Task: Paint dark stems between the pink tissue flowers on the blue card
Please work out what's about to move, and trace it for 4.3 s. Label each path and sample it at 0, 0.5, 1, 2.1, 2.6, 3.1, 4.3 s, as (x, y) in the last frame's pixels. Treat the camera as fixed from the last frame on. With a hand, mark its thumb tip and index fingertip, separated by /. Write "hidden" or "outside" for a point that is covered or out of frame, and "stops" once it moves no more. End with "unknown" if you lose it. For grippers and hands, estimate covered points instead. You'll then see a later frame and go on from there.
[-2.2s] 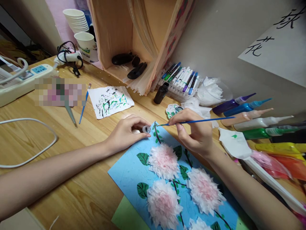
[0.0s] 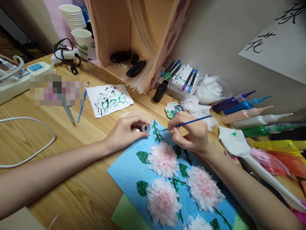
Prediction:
thin blue paintbrush with green-stained tip: (185, 123) (185, 122) (185, 122) (184, 121) (194, 121) (185, 130) (186, 128)
right hand: (173, 127)/(170, 133) (173, 126)/(168, 130) (173, 126)/(168, 130) (172, 126)/(168, 131) (176, 125)/(169, 129) (168, 131)/(160, 133) (170, 130)/(165, 134)

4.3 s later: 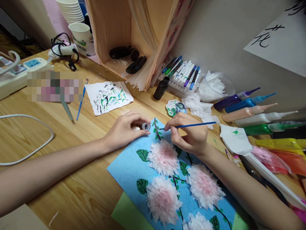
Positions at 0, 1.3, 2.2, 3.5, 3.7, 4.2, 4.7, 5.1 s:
thin blue paintbrush with green-stained tip: (187, 126) (187, 125) (188, 121) (186, 122) (189, 122) (187, 122) outside (253, 142)
right hand: (171, 127)/(165, 132) (170, 127)/(166, 132) (173, 123)/(168, 130) (171, 125)/(167, 132) (173, 124)/(168, 131) (172, 125)/(166, 131) (241, 92)/(218, 99) (224, 140)/(208, 139)

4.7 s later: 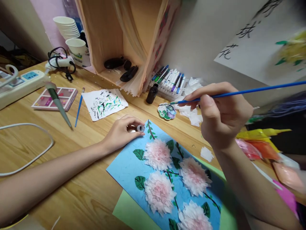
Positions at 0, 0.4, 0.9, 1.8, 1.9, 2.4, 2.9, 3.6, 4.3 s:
thin blue paintbrush with green-stained tip: (234, 93) (217, 131) (187, 147) (189, 130) (186, 130) (182, 132) stops
right hand: (204, 96)/(190, 102) (199, 131)/(188, 132) (175, 147)/(165, 146) (182, 132)/(174, 135) (179, 132)/(172, 134) (175, 134)/(169, 135) stops

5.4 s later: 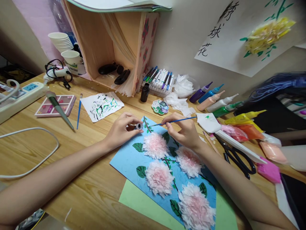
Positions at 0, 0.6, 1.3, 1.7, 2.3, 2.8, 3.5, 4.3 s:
thin blue paintbrush with green-stained tip: (173, 121) (173, 121) (173, 121) (174, 120) (181, 122) (172, 129) (172, 125) (172, 126)
right hand: (167, 124)/(162, 125) (168, 124)/(163, 126) (168, 123)/(163, 125) (168, 123)/(163, 125) (171, 124)/(165, 125) (163, 131)/(156, 130) (166, 127)/(161, 130) (165, 129)/(160, 132)

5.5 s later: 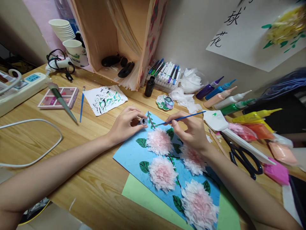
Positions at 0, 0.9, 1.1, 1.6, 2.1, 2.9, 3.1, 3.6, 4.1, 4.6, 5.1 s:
thin blue paintbrush with green-stained tip: (180, 118) (179, 119) (180, 119) (179, 119) (185, 121) (187, 114) (183, 115) (181, 116) (183, 116) stops
right hand: (172, 121)/(167, 124) (172, 123)/(165, 125) (172, 122)/(167, 125) (172, 121)/(167, 124) (175, 124)/(168, 123) (181, 116)/(175, 120) (176, 117)/(171, 122) (175, 119)/(170, 123) (177, 118)/(172, 122) stops

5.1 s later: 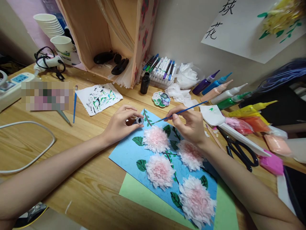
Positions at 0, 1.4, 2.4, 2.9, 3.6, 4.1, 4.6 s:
thin blue paintbrush with green-stained tip: (179, 112) (291, 89) outside (279, 172) hidden (213, 178) (258, 170)
small open paint bottle: (138, 119) (132, 112) (130, 129) (121, 123) (138, 128) (143, 139) (143, 136)
blue card with pink tissue flowers: (170, 162) (170, 162) (175, 168) (164, 151) (172, 155) stops
left hand: (142, 125)/(143, 118) (137, 116)/(137, 109) (136, 138)/(136, 134) (128, 130)/(126, 125) (143, 133)/(143, 123) (149, 146)/(151, 136) (149, 143)/(151, 134)
right hand: (172, 115)/(167, 119) (246, 91)/(237, 90) outside/(282, 168) (289, 166)/(259, 162) unknown

